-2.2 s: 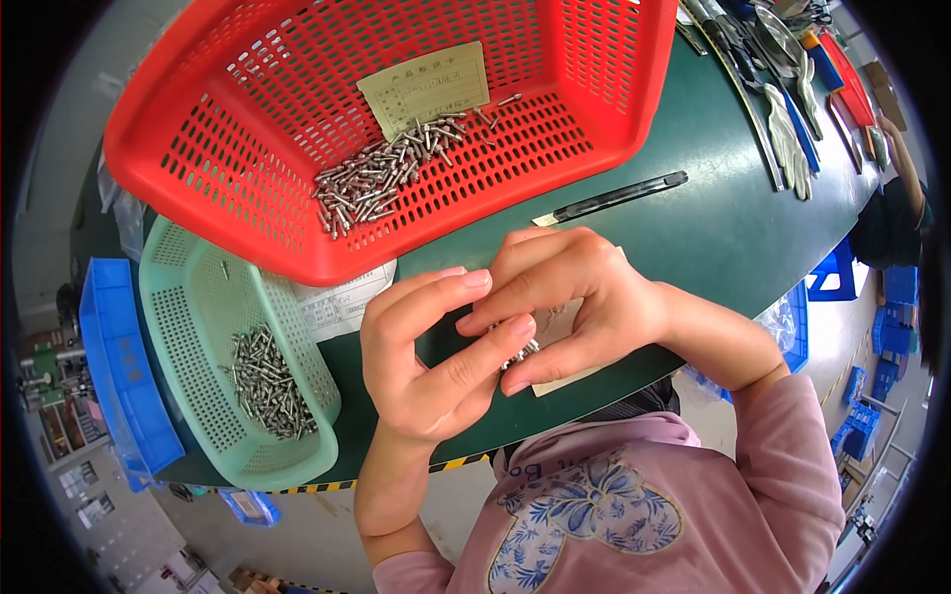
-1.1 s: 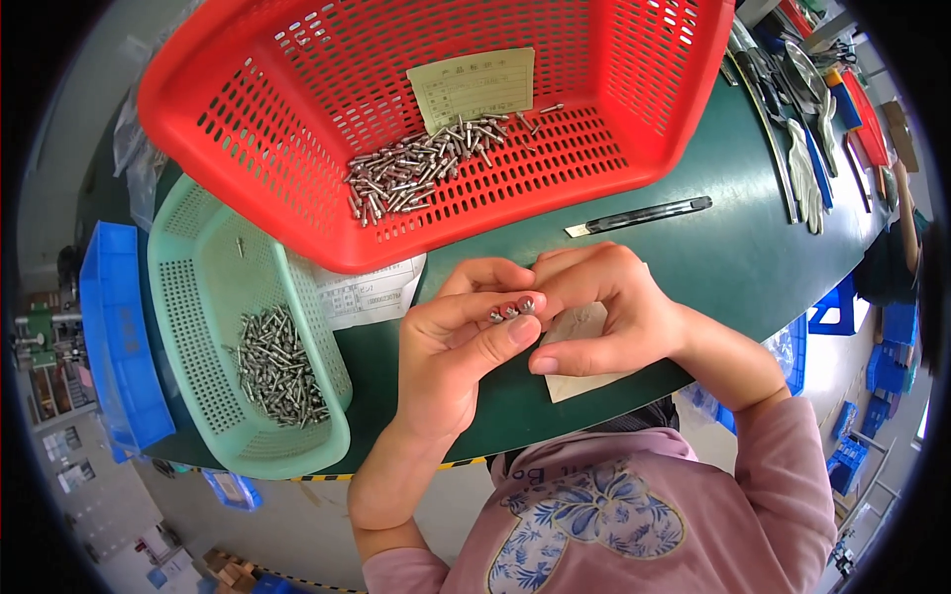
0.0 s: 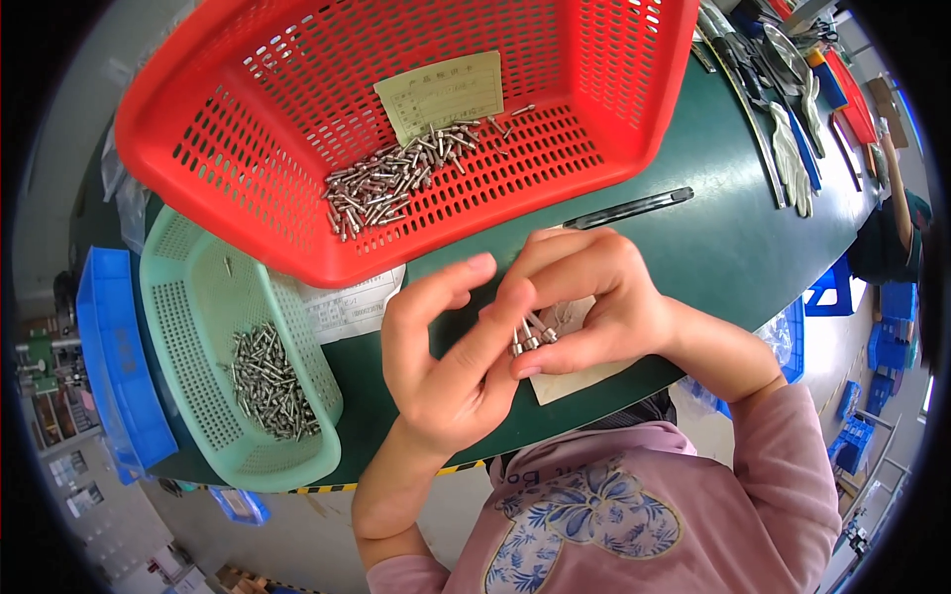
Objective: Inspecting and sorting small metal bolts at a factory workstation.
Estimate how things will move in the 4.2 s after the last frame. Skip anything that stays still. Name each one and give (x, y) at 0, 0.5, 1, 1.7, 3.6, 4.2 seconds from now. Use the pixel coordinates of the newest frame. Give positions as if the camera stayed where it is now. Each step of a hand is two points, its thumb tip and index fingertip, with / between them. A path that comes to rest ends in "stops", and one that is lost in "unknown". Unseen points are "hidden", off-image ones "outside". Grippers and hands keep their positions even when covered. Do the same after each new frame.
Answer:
small bunch of steel bolts: (530, 334) (526, 332) (517, 333) (547, 356) hidden hidden
left hand: (517, 337)/(531, 298) (501, 348)/(535, 325) (527, 347)/(548, 330) (537, 336)/(553, 314) (445, 235)/(466, 219) (468, 254)/(469, 229)
right hand: (522, 376)/(498, 319) (507, 340)/(495, 294) (508, 338)/(490, 287) (521, 318)/(489, 253) (509, 167)/(508, 148) (514, 121)/(526, 117)

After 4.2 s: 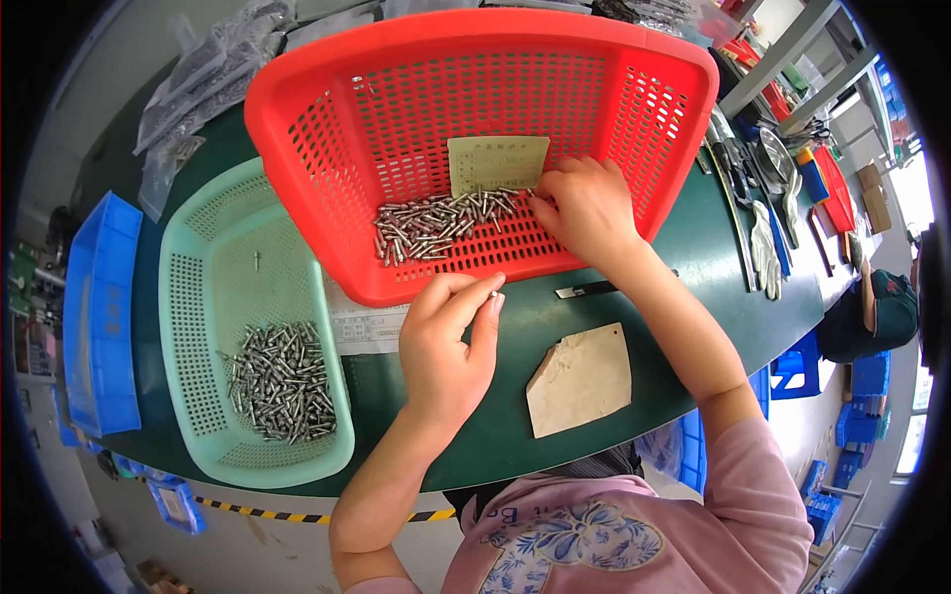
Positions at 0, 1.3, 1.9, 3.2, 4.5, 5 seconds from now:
small bunch of steel bolts: (493, 296) (499, 290) (527, 332) (537, 341) (542, 380) (518, 357)
left hand: (495, 299)/(500, 277) (489, 295)/(504, 286) (513, 325)/(533, 327) (500, 328)/(547, 327) (530, 372)/(554, 347) (532, 364)/(538, 334)
right hand: (544, 196)/(553, 195) (525, 302)/(536, 291) (524, 339)/(516, 301) (533, 360)/(525, 316) (527, 410)/(512, 355) (528, 403)/(521, 354)

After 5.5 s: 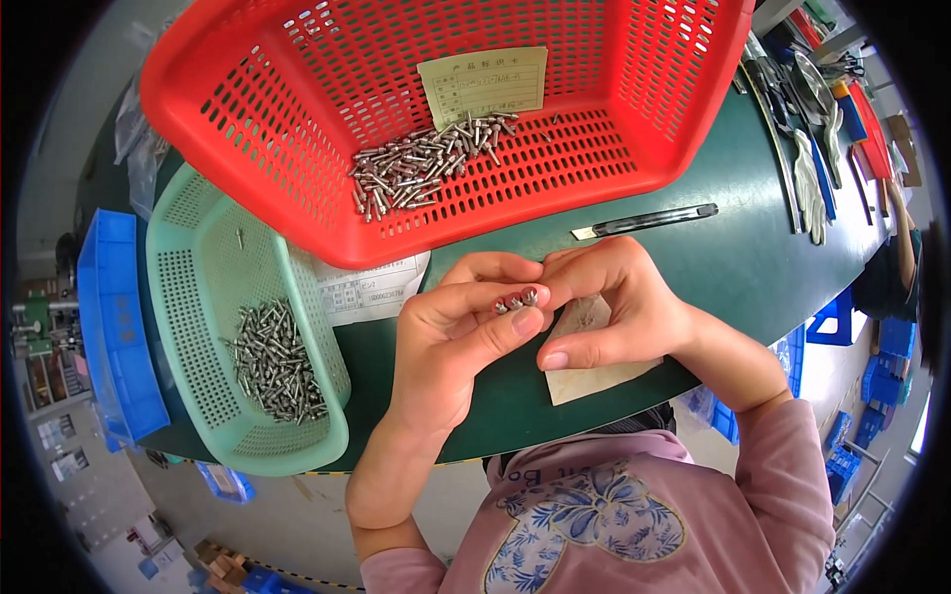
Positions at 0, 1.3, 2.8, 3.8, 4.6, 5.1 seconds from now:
small bunch of steel bolts: (516, 303) (561, 315) (568, 351) hidden hidden hidden
small bunch of steel bolts: hidden hidden hidden hidden (509, 220) (478, 239)
left hand: (527, 323)/(537, 293) (506, 313)/(528, 275) (550, 338)/(590, 299) (288, 364)/(248, 331) (495, 243)/(513, 216) (479, 237)/(497, 243)
right hand: (539, 365)/(525, 321) (541, 333)/(544, 276) (533, 321)/(528, 241) (510, 124)/(524, 116) (516, 232)/(503, 214) (519, 149)/(511, 134)

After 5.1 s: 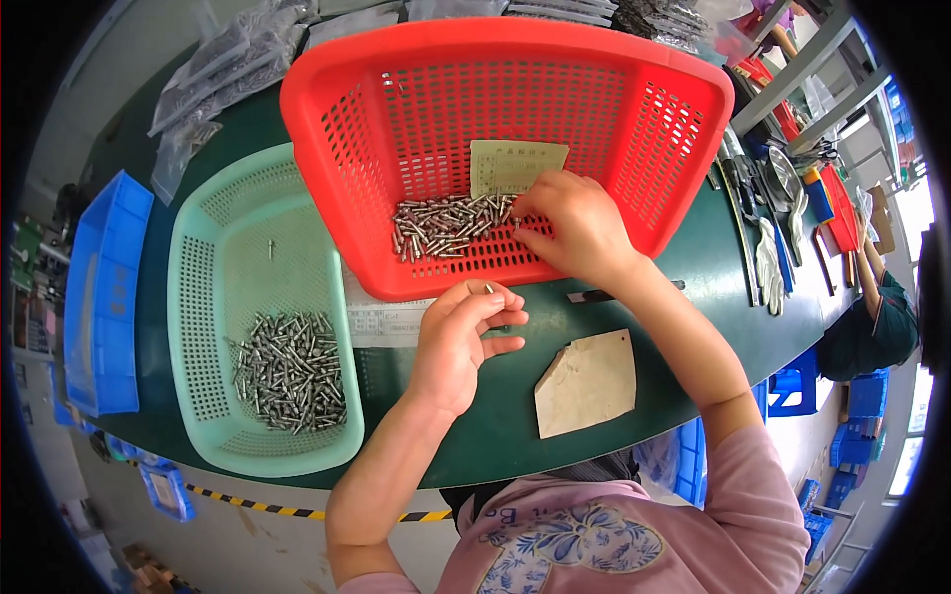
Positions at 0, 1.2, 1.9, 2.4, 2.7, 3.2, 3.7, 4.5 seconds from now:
small bunch of steel bolts: (490, 291) (536, 331) (490, 280) (514, 294) (530, 312) (536, 331) (546, 344) (551, 325)
left hand: (493, 289)/(505, 296) (523, 320)/(541, 325) (490, 281)/(508, 279) (515, 297)/(524, 294) (516, 307)/(535, 307) (528, 326)/(543, 327) (534, 333)/(549, 337) (426, 264)/(424, 255)
right hand: (527, 225)/(523, 212) (540, 348)/(524, 309) (498, 204)/(500, 195) (537, 290)/(539, 276) (538, 324)/(528, 291) (536, 348)/(523, 305) (543, 353)/(528, 314) (543, 347)/(548, 303)

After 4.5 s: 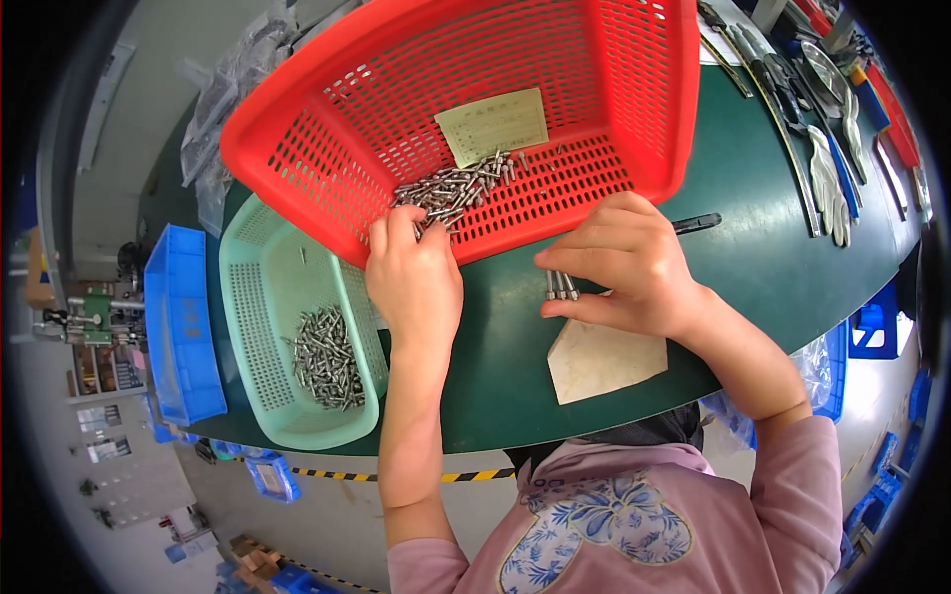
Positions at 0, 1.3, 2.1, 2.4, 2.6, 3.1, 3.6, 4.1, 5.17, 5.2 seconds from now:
small bunch of steel bolts: (560, 285) (571, 313) (556, 352) (557, 351) (559, 351) (561, 349) (564, 344) stops
left hand: (442, 238)/(438, 230) (537, 315)/(559, 294) (555, 327)/(565, 316) (556, 323)/(566, 313) (554, 323)/(563, 313) (554, 322)/(562, 314) (556, 318)/(563, 304) (560, 313)/(565, 296) (565, 318)/(580, 301) (564, 318)/(580, 300)
right hand: (558, 309)/(550, 263) (554, 352)/(547, 297) (558, 384)/(523, 323) (559, 367)/(523, 320) (563, 358)/(524, 317) (562, 357)/(523, 316) (565, 355)/(526, 314) (565, 354)/(529, 311) (553, 372)/(534, 326) (552, 369)/(534, 325)

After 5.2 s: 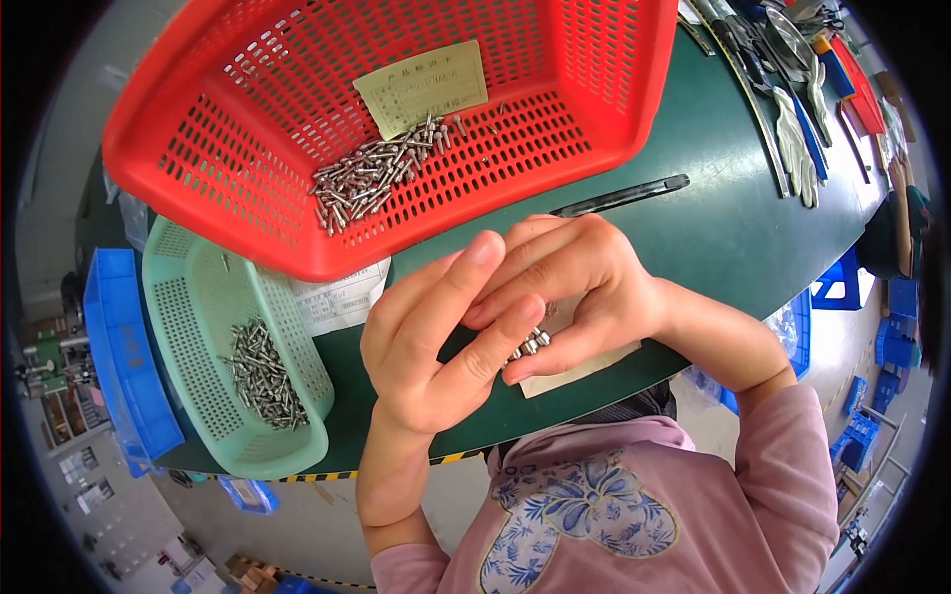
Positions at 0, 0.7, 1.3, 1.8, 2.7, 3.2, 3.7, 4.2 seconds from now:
small bunch of steel bolts: (530, 343) (526, 315) (514, 320) (506, 320) (504, 323) (532, 341) (536, 345) (473, 328)
left hand: (520, 308)/(539, 290) (491, 317)/(513, 291) (519, 334)/(546, 317) (514, 336)/(540, 318) (524, 333)/(540, 322) (518, 318)/(534, 286) (520, 314)/(531, 286) (454, 295)/(457, 269)
right hand: (512, 369)/(486, 322) (504, 323)/(493, 275) (504, 332)/(479, 282) (507, 330)/(488, 292) (513, 330)/(485, 293) (519, 299)/(481, 242) (514, 296)/(479, 250) (511, 280)/(479, 231)

